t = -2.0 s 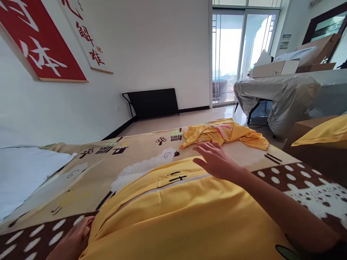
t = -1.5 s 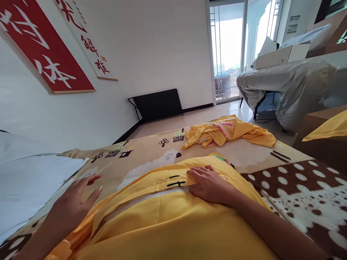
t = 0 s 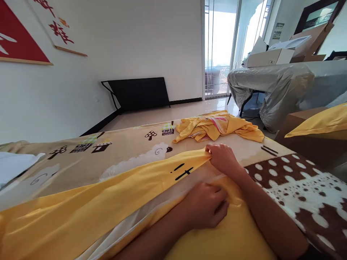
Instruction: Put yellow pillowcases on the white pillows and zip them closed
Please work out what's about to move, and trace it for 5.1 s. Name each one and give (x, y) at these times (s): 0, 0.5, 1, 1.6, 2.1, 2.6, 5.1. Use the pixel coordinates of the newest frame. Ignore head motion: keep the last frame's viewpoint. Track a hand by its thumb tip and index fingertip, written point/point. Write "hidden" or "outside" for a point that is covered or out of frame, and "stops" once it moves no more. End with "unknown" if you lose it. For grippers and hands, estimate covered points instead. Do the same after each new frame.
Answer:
yellow pillowcase with carrot print: (157, 202) (162, 200) (169, 192) (168, 195) (168, 193) (169, 192) (170, 191)
white pillow: (149, 209) (153, 203) (163, 197) (172, 191) (220, 169) (222, 169) (180, 191)
left hand: (227, 201)/(221, 205) (223, 185)/(217, 181) (220, 167)/(223, 173) (223, 171)/(226, 164) unknown
right hand: (214, 156)/(208, 155) (219, 154)/(211, 147) (214, 153)/(208, 147) (223, 151)/(214, 148) (219, 152)/(212, 146) (224, 149)/(216, 144) (222, 148)/(216, 147)

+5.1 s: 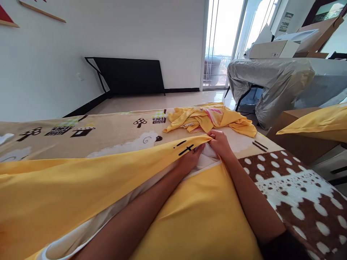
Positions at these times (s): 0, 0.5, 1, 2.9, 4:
yellow pillowcase with carrot print: (152, 184) (153, 185) (152, 186) (153, 184) (143, 185)
white pillow: (163, 184) (158, 185) (157, 186) (145, 194) (98, 239)
left hand: (202, 143)/(204, 141) (207, 146)/(212, 144) (203, 141)/(204, 139) unknown
right hand: (211, 142)/(206, 140) (210, 143)/(204, 141) (209, 144)/(202, 141) (211, 142)/(206, 143) (216, 127)/(218, 132)

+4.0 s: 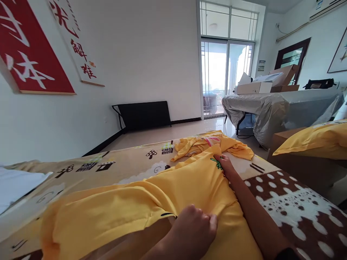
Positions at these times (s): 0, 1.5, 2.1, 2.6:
yellow pillowcase with carrot print: (163, 202) (107, 233) (137, 259) (115, 202)
white pillow: (136, 242) outside hidden outside
left hand: (206, 227)/(207, 231) (66, 163)/(67, 147) (195, 129)/(180, 144) unknown
right hand: (214, 154)/(216, 158) (191, 117)/(197, 127) (206, 178)/(203, 158) (215, 207)/(216, 210)

